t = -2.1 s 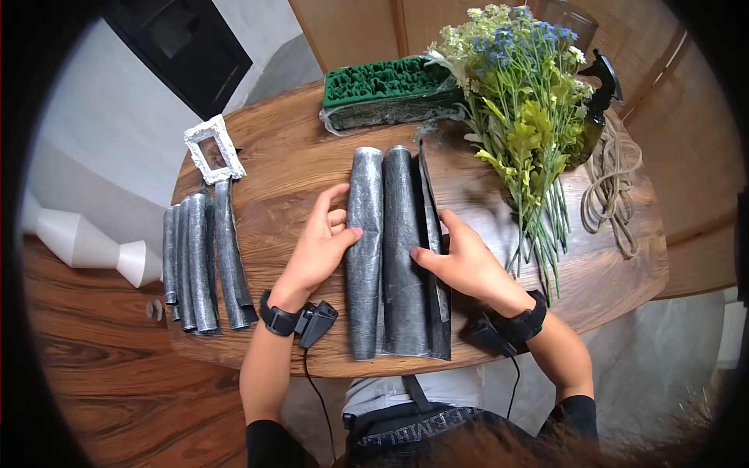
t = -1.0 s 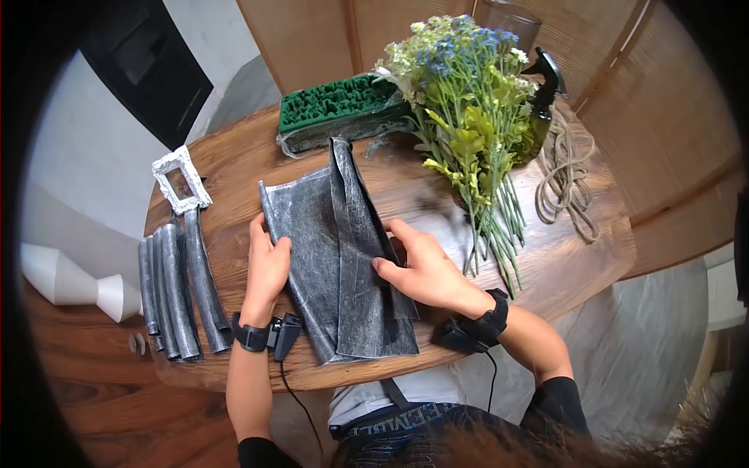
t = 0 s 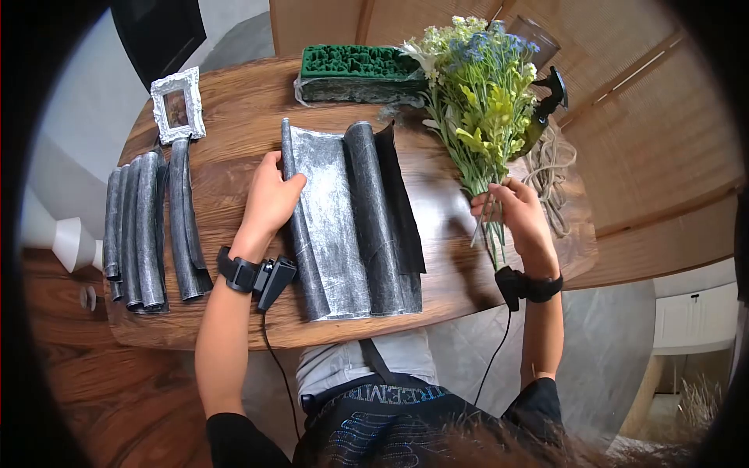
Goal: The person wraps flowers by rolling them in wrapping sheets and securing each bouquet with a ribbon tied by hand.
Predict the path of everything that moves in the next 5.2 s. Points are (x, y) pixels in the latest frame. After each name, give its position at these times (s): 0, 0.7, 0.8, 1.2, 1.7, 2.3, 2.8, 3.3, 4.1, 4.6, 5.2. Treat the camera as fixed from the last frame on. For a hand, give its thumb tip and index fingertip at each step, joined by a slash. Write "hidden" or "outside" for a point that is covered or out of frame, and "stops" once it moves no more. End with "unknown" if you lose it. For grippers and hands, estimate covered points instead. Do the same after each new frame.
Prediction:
large silver-black wrapping sheet: (349, 222) (363, 225) (365, 227) (378, 194) (375, 196) (371, 212) (402, 302) (399, 314) (392, 305) (393, 301) (391, 266)
bunch of blue and white flowers: (489, 123) (596, 88) (506, 85) (328, 126) (323, 126) (313, 149) (321, 150) (316, 157) stops
left hand: (298, 176)/(291, 160) (293, 176)/(279, 147) (294, 172)/(286, 137) (295, 192)/(304, 189) (294, 187)/(301, 176) (298, 199)/(301, 201) (317, 215)/(322, 199) (340, 220)/(334, 210) (338, 217)/(335, 208) (330, 216)/(331, 203) (324, 217)/(326, 204)
right hand: (493, 183)/(483, 188) (542, 191)/(525, 181) (471, 194)/(454, 192) (332, 208)/(327, 221) (340, 211)/(339, 234) (331, 239)/(331, 248) (339, 236)/(343, 257) (336, 253)/(355, 254) (343, 254)/(350, 238) (345, 266)/(349, 226) (440, 203)/(433, 174)

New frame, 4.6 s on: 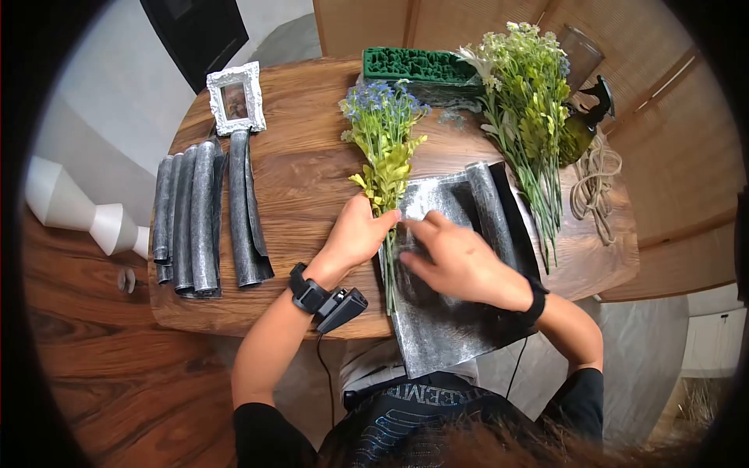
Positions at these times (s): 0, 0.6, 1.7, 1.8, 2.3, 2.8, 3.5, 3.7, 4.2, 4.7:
large silver-black wrapping sheet: (454, 298) (456, 264) (426, 276) (431, 269) (369, 242) (362, 266) (356, 259) (361, 260) (381, 246) (415, 201)
bunch of blue and white flowers: (385, 158) (383, 154) (381, 149) (380, 147) (391, 121) (393, 120) (421, 116) (427, 116) (458, 97) (507, 106)
left hand: (398, 213)/(398, 200) (392, 213)/(393, 201) (392, 210)/(391, 196) (390, 209)/(384, 196) (404, 209)/(406, 188) (407, 215)/(410, 202) (392, 234)/(402, 238) (390, 242)/(403, 251) (416, 233)/(419, 250) (393, 223)/(415, 255)
right hand: (413, 261)/(418, 223) (507, 205)/(498, 177) (436, 268)/(448, 195) (466, 259)/(465, 186) (445, 250)/(399, 195) (397, 178)/(387, 203) (407, 185)/(401, 223) (410, 189)/(400, 217) (433, 170)/(413, 173) (475, 149)/(449, 145)

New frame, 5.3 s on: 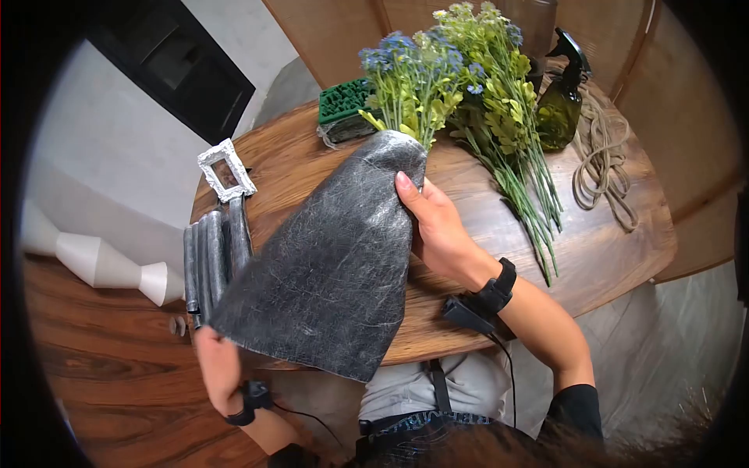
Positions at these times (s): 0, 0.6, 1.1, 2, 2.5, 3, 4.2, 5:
large silver-black wrapping sheet: (339, 263) (349, 290) (354, 294) (375, 309) (367, 291) (323, 274) (395, 287) (360, 308)
bunch of blue and white flowers: (415, 99) (337, 122) (338, 140) (328, 128) (316, 116) (241, 138) (296, 158) (333, 152)
left hand: (225, 330)/(226, 320) (306, 220)/(304, 172) (329, 231)/(337, 220) (374, 218)/(367, 217) (348, 195)/(351, 196) (250, 206)/(280, 193) (327, 227)/(346, 216) (346, 238)/(373, 228)
right hand: (400, 175)/(377, 176) (364, 222)/(341, 216) (359, 231)/(348, 223) (365, 252)/(364, 218) (362, 259)/(368, 229) (358, 225)/(355, 205) (364, 267)/(351, 265) (348, 245)/(342, 248)

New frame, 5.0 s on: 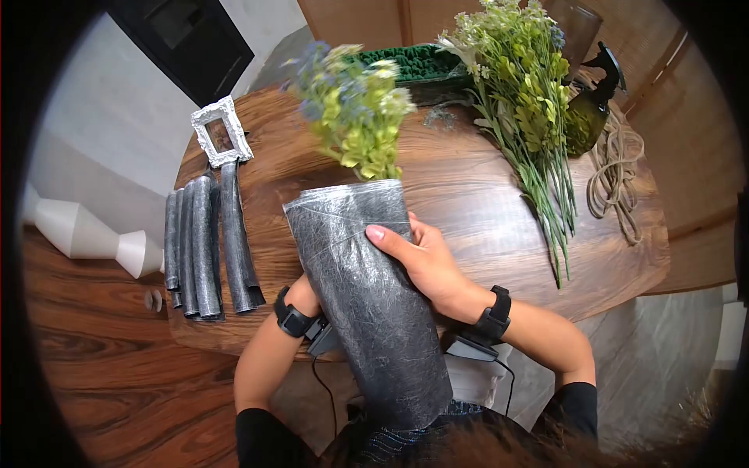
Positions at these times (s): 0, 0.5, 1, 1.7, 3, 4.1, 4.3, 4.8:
large silver-black wrapping sheet: (374, 298) (388, 254) (391, 254) (415, 292) (327, 243) (315, 212) (313, 202) (286, 200)
bunch of blue and white flowers: (360, 119) (434, 78) (409, 81) (397, 79) (211, 133) (171, 165) (163, 170) (131, 190)
left hand: (361, 218)/(389, 209) (357, 221)/(365, 211) (362, 230)/(362, 216) (429, 208)/(410, 190) (248, 162)/(267, 156) (204, 166)/(227, 150) (197, 167)/(219, 149) (164, 186)/(180, 161)
right hand: (373, 227)/(360, 229) (420, 175)/(406, 177) (407, 201)/(398, 183) (396, 224)/(393, 200) (392, 289)/(383, 267) (398, 275)/(360, 251) (409, 252)/(375, 223) (391, 219)/(382, 212)

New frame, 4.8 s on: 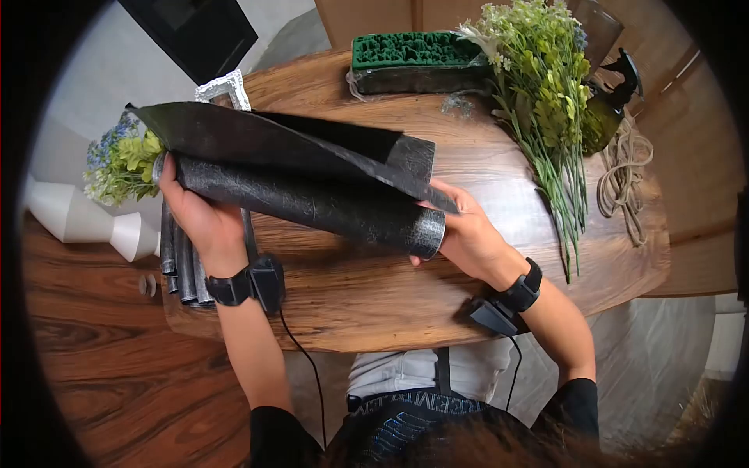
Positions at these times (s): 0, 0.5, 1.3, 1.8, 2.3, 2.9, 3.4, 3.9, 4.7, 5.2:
large silver-black wrapping sheet: (302, 178) (324, 184) (405, 283) (405, 280) (421, 291) (429, 289) (415, 282) (399, 291) (397, 293) (392, 296)
bunch of blue and white flowers: (129, 161) (145, 142) (374, 102) (390, 97) (376, 99) (358, 117) (340, 106) (348, 115) stops
left hand: (165, 160)/(184, 133) (186, 147)/(207, 125) (401, 193)/(403, 189) (391, 185)/(404, 183) (384, 192)/(411, 191) (400, 192)/(414, 210) (379, 174)/(397, 186) (387, 183)/(390, 185) (390, 184)/(393, 184) (395, 190)/(393, 192)
right hand: (416, 203)/(405, 195) (479, 143)/(454, 155) (385, 250)/(380, 213) (388, 246)/(383, 205) (394, 257)/(385, 249) (390, 244)/(387, 237) (380, 266)/(378, 257) (550, 243)/(534, 233) unknown

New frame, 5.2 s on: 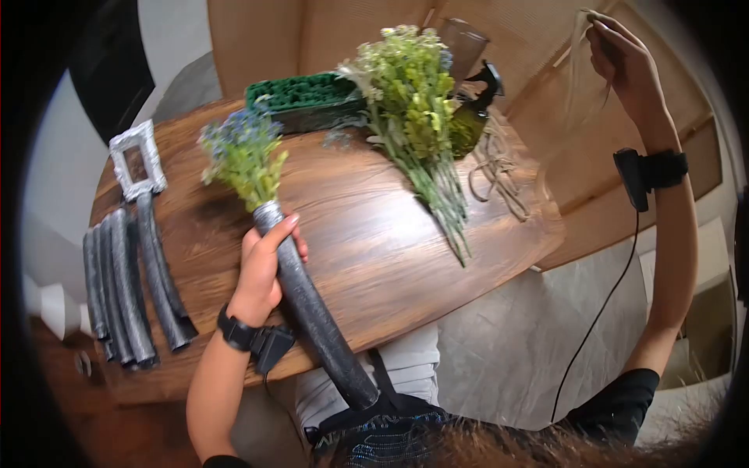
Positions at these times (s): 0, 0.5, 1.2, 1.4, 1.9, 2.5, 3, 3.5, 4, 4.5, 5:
large silver-black wrapping sheet: (309, 310) (285, 292) (285, 293) (287, 297) (295, 291) (311, 291) (317, 280) (315, 281) (311, 280) (323, 289) (313, 294)
bunch of blue and white flowers: (247, 161) (200, 150) (213, 152) (222, 149) (253, 149) (288, 143) (302, 132) (302, 130) (324, 123) (337, 111) (296, 133)
tan ribbon: (576, 76) (392, 156) (353, 222) (312, 226) (350, 272) (263, 203) (274, 225) (262, 211) (318, 254) (334, 262) (332, 263)
left hand: (293, 217)/(291, 220) (248, 195)/(251, 197) (260, 200)/(265, 200) (268, 204)/(273, 202) (297, 219)/(301, 215) (299, 220)/(310, 226) (245, 203)/(243, 230) (198, 182)/(210, 204) (401, 384)/(409, 367) (274, 190)/(294, 213) (315, 228)/(326, 215)
right hand: (609, 25)/(589, 17) (497, 12)/(463, 43) (381, 244)/(387, 235) (337, 239)/(336, 235) (306, 249)/(297, 258) (300, 277)/(287, 261) (301, 253)/(297, 248) (299, 244)/(298, 243) (302, 230)/(296, 235) (317, 245)/(297, 239) (298, 270)/(285, 244)

